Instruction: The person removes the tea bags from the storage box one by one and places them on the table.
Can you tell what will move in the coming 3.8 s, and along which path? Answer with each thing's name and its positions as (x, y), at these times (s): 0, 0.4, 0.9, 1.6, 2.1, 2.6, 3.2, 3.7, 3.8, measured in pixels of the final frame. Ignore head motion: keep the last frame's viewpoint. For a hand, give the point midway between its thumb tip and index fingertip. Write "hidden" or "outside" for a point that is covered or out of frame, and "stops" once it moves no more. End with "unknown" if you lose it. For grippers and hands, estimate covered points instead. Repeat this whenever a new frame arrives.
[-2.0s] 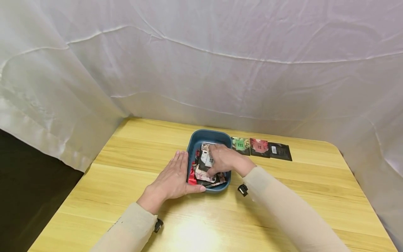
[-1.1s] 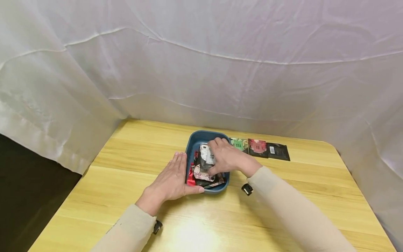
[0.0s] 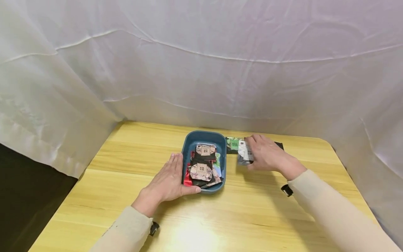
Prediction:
white and black tea bag: (246, 152) (273, 150) (298, 149) (294, 149) (290, 149) (291, 149) (290, 149) (296, 150) (296, 150)
right hand: (248, 154) (275, 153) (301, 151) (298, 149) (295, 148) (296, 148) (290, 145) (256, 138) (250, 138)

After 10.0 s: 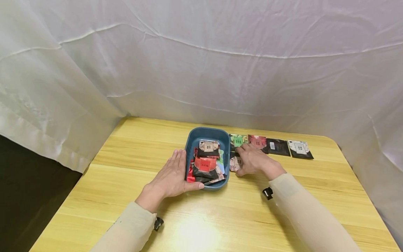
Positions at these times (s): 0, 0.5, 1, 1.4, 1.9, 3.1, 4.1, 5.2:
pale pink and black tea bag: (208, 148) (208, 148) (208, 148) (208, 148) (208, 148) (205, 154) stops
right hand: (237, 161) (237, 161) (235, 146) (216, 146) (204, 157) (206, 155) (206, 164) (209, 157)

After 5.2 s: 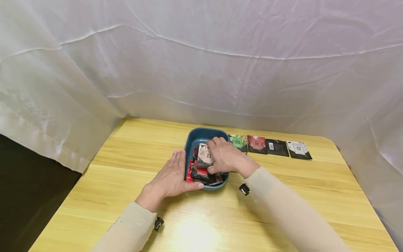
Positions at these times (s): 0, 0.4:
pale pink and black tea bag: (205, 155) (212, 152)

